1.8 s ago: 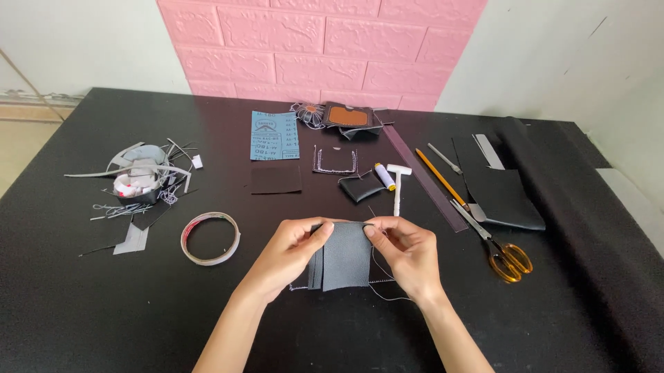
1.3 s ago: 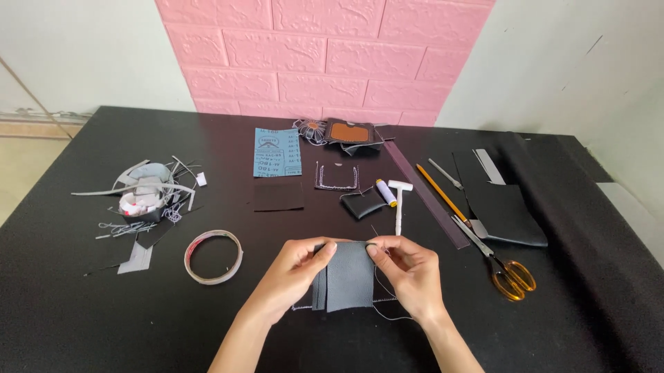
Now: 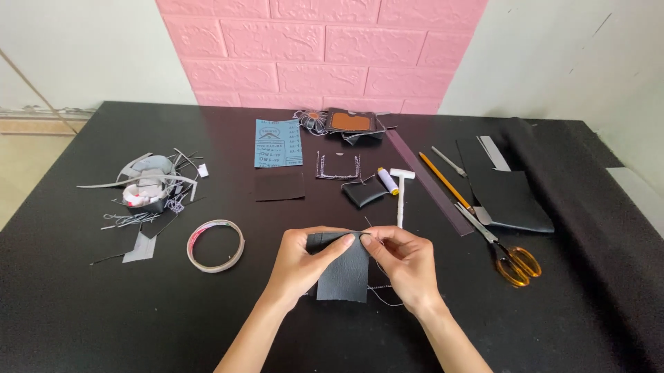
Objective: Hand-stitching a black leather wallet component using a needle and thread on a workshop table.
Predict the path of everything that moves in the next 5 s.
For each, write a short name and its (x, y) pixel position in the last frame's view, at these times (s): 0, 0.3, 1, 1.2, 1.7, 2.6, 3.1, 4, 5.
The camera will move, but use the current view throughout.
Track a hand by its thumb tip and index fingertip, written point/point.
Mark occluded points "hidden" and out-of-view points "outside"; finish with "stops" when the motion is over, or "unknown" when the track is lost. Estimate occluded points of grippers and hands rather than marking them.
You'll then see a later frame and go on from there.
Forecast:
layered black leather wallet piece: (342, 269) (341, 271) (337, 270) (338, 269) (329, 267) (334, 271) (334, 271) (333, 273) (339, 283)
sewing needle with white thread: (368, 223) (368, 223) (366, 227) (366, 227) (366, 234) (370, 223) (372, 223) (397, 217) (380, 243)
left hand: (352, 238)/(357, 237) (356, 242)/(359, 237) (351, 240)/(353, 233) (354, 242)/(356, 232) (345, 237)/(346, 232) (351, 241)/(351, 235) (352, 241)/(350, 234) (349, 241)/(352, 235) (359, 252)/(361, 248)
right hand: (365, 240)/(361, 235) (363, 242)/(360, 235) (362, 245)/(361, 238) (363, 244)/(360, 238) (367, 248)/(364, 253) (375, 233)/(371, 247) (376, 234)/(372, 246) (399, 222)/(392, 212) (379, 242)/(380, 242)

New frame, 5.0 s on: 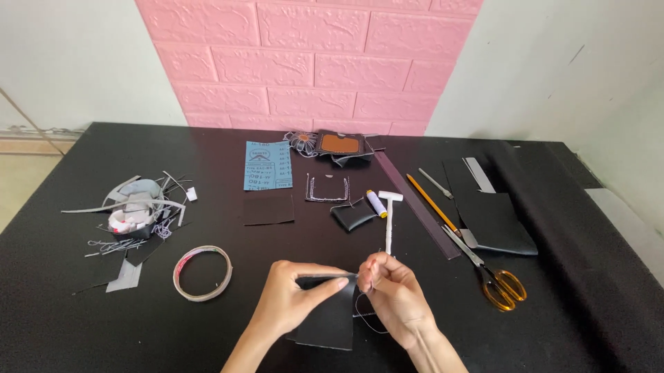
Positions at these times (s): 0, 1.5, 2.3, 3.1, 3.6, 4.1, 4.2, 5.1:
layered black leather wallet piece: (326, 314) (325, 329) (327, 318) stops
sewing needle with white thread: (367, 270) (366, 279) (358, 280) (359, 281) (357, 282) (355, 281) (355, 280) (349, 280)
left hand: (346, 281)/(348, 276) (348, 290)/(354, 289) (346, 286)/(352, 282) (345, 287)/(351, 284) (344, 285)/(351, 284) (344, 284)/(349, 280) (343, 283)/(349, 279) (339, 283)/(344, 276)
right hand: (366, 269)/(368, 269) (376, 268)/(370, 275) (374, 270)/(361, 277) (373, 270)/(361, 277) (372, 272)/(360, 278) (374, 272)/(360, 277) (372, 272)/(359, 276) (366, 276)/(354, 276)

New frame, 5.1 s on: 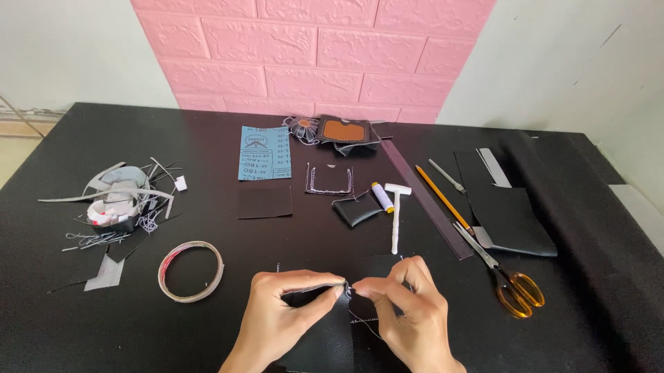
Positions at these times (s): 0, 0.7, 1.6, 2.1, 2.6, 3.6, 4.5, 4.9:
sewing needle with white thread: (351, 287) (350, 290) (351, 290) (354, 290) (354, 291) (351, 283) (338, 278) (341, 281)
right hand: (369, 282)/(356, 282) (362, 290)/(353, 292) (358, 292)/(354, 294) (360, 290)/(360, 297) (358, 290)/(357, 295) (368, 280)/(357, 266) (344, 285)/(340, 286) (349, 283)/(345, 293)

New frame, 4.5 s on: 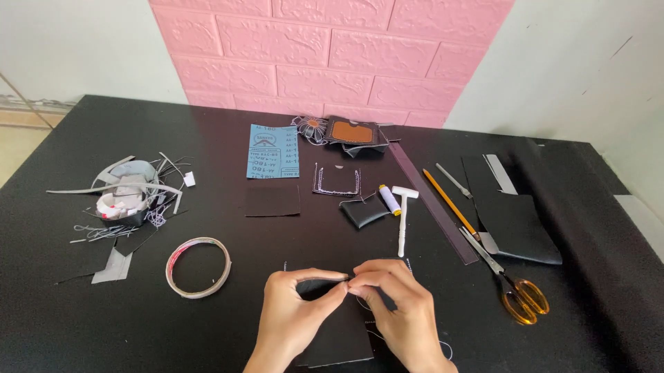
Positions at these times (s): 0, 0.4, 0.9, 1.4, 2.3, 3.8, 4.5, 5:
layered black leather wallet piece: (334, 327) (339, 327) (334, 326) (318, 325) (309, 318) (323, 356) (323, 349) (319, 348)
sewing needle with white thread: (349, 280) (352, 283) (367, 285) (386, 295) (363, 286) (561, 173) hidden hidden
left hand: (344, 287)/(349, 279) (350, 289)/(355, 285) (345, 287)/(355, 282) (343, 288)/(347, 285) (334, 279)/(338, 276) (350, 339)/(353, 335) (346, 347)/(349, 341) (343, 339)/(349, 338)
right hand: (355, 287)/(351, 287) (361, 285)/(356, 295) (391, 272)/(388, 282) (402, 295)/(387, 284) (375, 290)/(374, 290) (537, 189)/(556, 184) unknown

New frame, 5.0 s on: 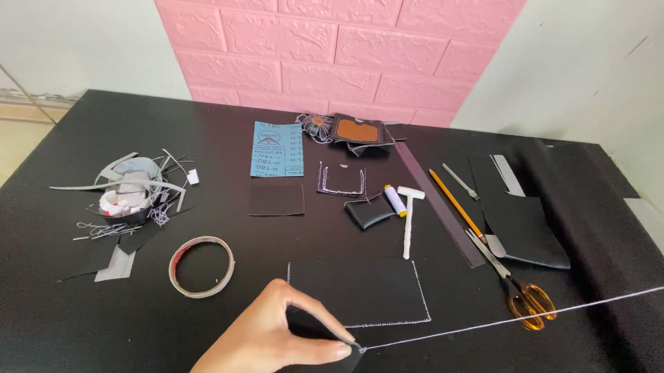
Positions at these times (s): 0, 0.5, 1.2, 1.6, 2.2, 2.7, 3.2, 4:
layered black leather wallet piece: (322, 357) (318, 344) (335, 338) (334, 337) (329, 340) (324, 345) (324, 350) (330, 356)
sewing needle with white thread: hidden hidden (375, 297) (362, 294) (360, 294) (358, 293) (359, 298) (361, 299)
left hand: (347, 348)/(353, 347) (328, 317)/(330, 297) (340, 303)/(341, 294) (335, 301)/(339, 290) (336, 300)/(340, 291) (336, 305)/(340, 293) (337, 309)/(341, 299) (346, 313)/(349, 305)

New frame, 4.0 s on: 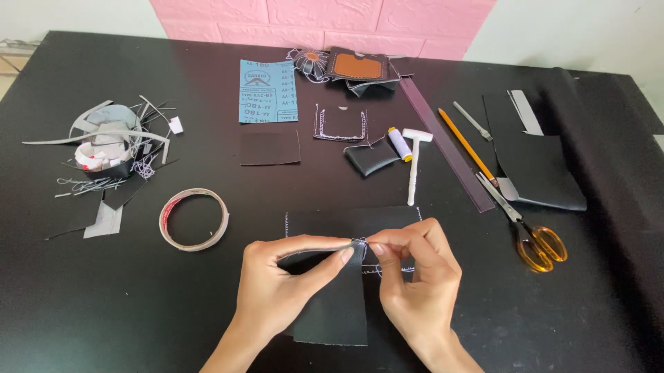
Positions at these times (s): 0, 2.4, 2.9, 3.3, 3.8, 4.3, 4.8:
layered black leather wallet piece: (332, 296) (302, 303) (332, 310) (325, 302) stops
sewing needle with white thread: (364, 240) hidden (443, 285) (376, 269) (370, 265) (369, 262) (372, 258)
left hand: (348, 254)/(351, 247) (331, 264)/(340, 262) (368, 277)/(371, 270) (356, 269)/(360, 262) (353, 265)/(360, 258) stops

